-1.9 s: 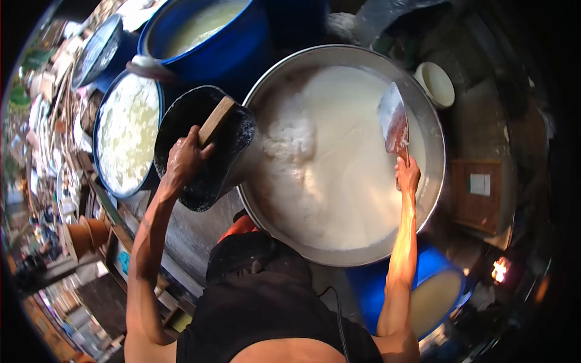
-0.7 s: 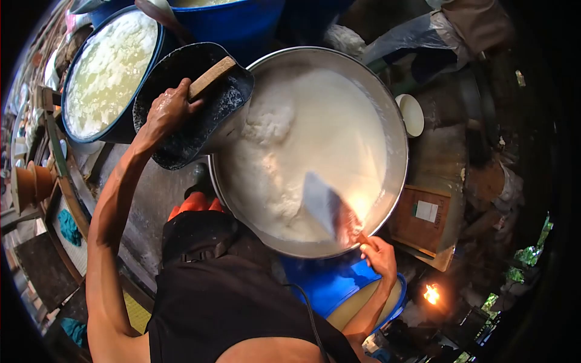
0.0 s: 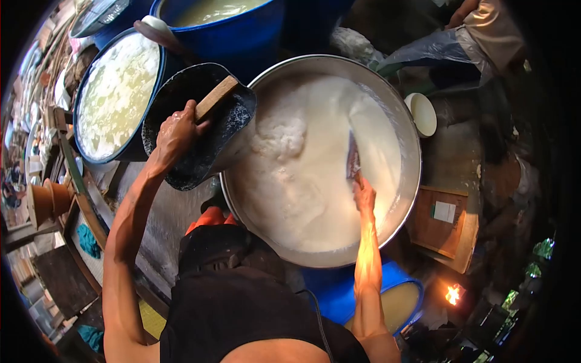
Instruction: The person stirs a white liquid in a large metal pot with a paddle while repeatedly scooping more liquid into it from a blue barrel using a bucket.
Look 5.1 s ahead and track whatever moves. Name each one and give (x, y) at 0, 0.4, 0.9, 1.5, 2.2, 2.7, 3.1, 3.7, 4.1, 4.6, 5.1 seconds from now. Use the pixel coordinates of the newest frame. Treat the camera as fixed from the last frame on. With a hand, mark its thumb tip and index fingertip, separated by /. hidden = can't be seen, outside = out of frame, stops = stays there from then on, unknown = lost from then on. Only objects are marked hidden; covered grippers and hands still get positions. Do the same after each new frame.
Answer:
metal paddle with wooden handle: (353, 162) (318, 213) (360, 207) (364, 161) (331, 245) (388, 151) (346, 169) (330, 240) (394, 164) (353, 169) (326, 234)
right hand: (356, 181)/(357, 178) (326, 241)/(330, 237) (381, 243)/(379, 236) (364, 183)/(366, 179) (357, 267)/(356, 261) (386, 177)/(385, 175) (351, 194)/(354, 188) (352, 262)/(355, 257) (393, 196)/(393, 192) (354, 195)/(359, 185) (339, 260)/(342, 254)

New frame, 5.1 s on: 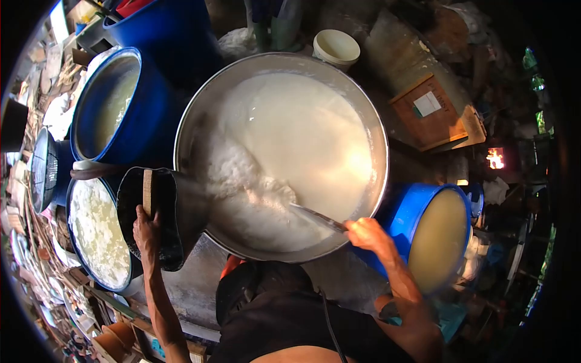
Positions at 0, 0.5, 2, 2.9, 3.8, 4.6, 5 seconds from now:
black bucket with wooden handle: (163, 216) (164, 217) (163, 217) (162, 217) (163, 215) (143, 206) (69, 121)
metal paddle with wooden handle: (320, 218) (330, 109) (327, 107) (311, 213) (303, 126) (314, 208) (292, 206)
left hand: (157, 206)/(143, 208) (158, 206)/(145, 208) (158, 205)/(144, 208) (157, 207)/(144, 209) (159, 205)/(144, 208) (114, 195)/(115, 196) (49, 126)/(54, 121)
right hand: (348, 231)/(347, 223) (347, 138)/(347, 135) (343, 133)/(342, 129) (341, 228)/(341, 220) (319, 144)/(321, 135) (348, 247)/(351, 240) (287, 261)/(288, 268)

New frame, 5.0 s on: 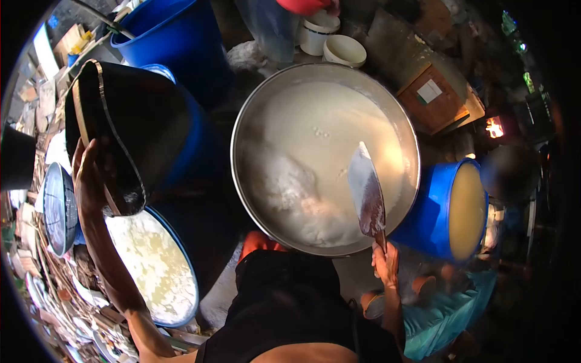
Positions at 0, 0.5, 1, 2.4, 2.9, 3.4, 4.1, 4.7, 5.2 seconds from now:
black bucket with wooden handle: (125, 132) (123, 123) (146, 126) (170, 96) (292, 167) (358, 216) (343, 213) (347, 201) (351, 197)
metal paddle with wooden handle: (369, 195) (365, 206) (356, 206) (375, 202) (395, 201) (414, 192) (406, 167) (346, 109) (374, 177)
left hand: (94, 139)/(99, 133) (134, 120)/(126, 111) (160, 155)/(165, 155) (168, 87)/(172, 91) (278, 128)/(274, 123) (369, 203)/(356, 201) (356, 202)/(342, 202) (347, 201)/(345, 205) (344, 200)/(343, 204)
right hand: (375, 242)/(375, 249) (358, 254)/(357, 259) (355, 260)/(357, 266) (373, 242)/(373, 243) (398, 230)/(396, 225) (421, 221)/(419, 225) (415, 195)/(416, 200) (363, 121)/(365, 120) (397, 185)/(397, 182)

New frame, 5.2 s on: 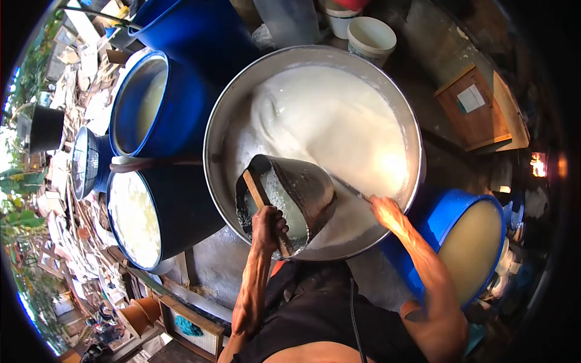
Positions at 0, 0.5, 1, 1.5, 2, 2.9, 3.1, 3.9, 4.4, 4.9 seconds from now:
black bucket with wooden handle: (285, 205) (282, 203) (281, 201) (279, 202) (277, 197) (271, 196) (272, 196) stops
metal paddle with wooden handle: (347, 187) (362, 122) (327, 131) (348, 213) (352, 110) (349, 204) (354, 219) (347, 130) (357, 216) (372, 113)
left hand: (274, 205)/(273, 209) (265, 205)/(264, 209) (262, 206)/(262, 210) (259, 206)/(259, 211) (256, 206)/(256, 211) stops
right hand: (373, 204)/(375, 200) (384, 156)/(385, 159) (347, 151)/(351, 147) (372, 226)/(375, 221) (373, 142)/(374, 144) (366, 217)/(370, 211) (381, 226)/(384, 220) (363, 149)/(368, 147) (380, 231)/(384, 226) (388, 147)/(389, 150)

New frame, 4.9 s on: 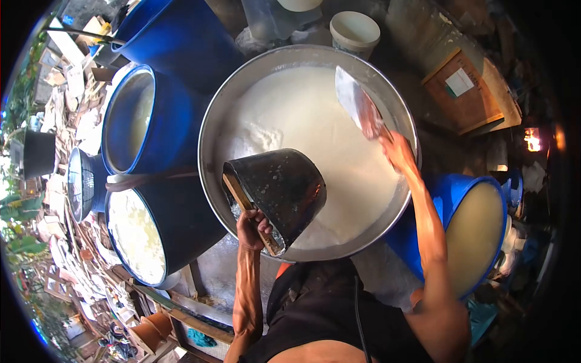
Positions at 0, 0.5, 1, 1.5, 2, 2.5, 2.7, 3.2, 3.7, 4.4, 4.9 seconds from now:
metal paddle with wooden handle: (361, 106) (336, 137) (355, 211) (348, 101) (328, 141) (356, 217) (360, 183) (330, 104) (341, 184) (347, 92) (323, 132)
right hand: (381, 138)/(383, 140) (356, 157)/(360, 153) (382, 223)/(385, 218) (368, 131)/(370, 133) (349, 162)/(354, 157) (383, 225)/(385, 221) (392, 199)/(396, 201) (344, 121)/(349, 121) (363, 201)/(366, 197) (369, 121)/(371, 124) (344, 150)/(347, 146)

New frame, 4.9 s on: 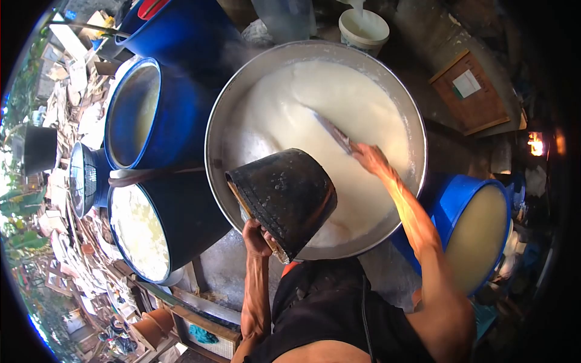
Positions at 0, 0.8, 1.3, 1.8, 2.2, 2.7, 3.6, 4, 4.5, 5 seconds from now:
black bucket with wooden handle: (282, 201) (284, 203) (285, 204) (285, 204) (287, 203) (288, 204) (285, 205) (282, 206) (275, 206) (269, 203)
metal paddle with wooden handle: (333, 132) (366, 189) (341, 98) (343, 168) (364, 219) (363, 105) (360, 200) (369, 165) (343, 98) (344, 165)
right hand: (355, 151)/(358, 147) (404, 199)/(404, 200) (358, 118)/(361, 120) (366, 189)/(368, 183) (389, 227)/(390, 221) (383, 137)/(385, 140) (380, 215)/(382, 209) (410, 188)/(410, 188) (363, 117)/(365, 118) (367, 187)/(373, 183)

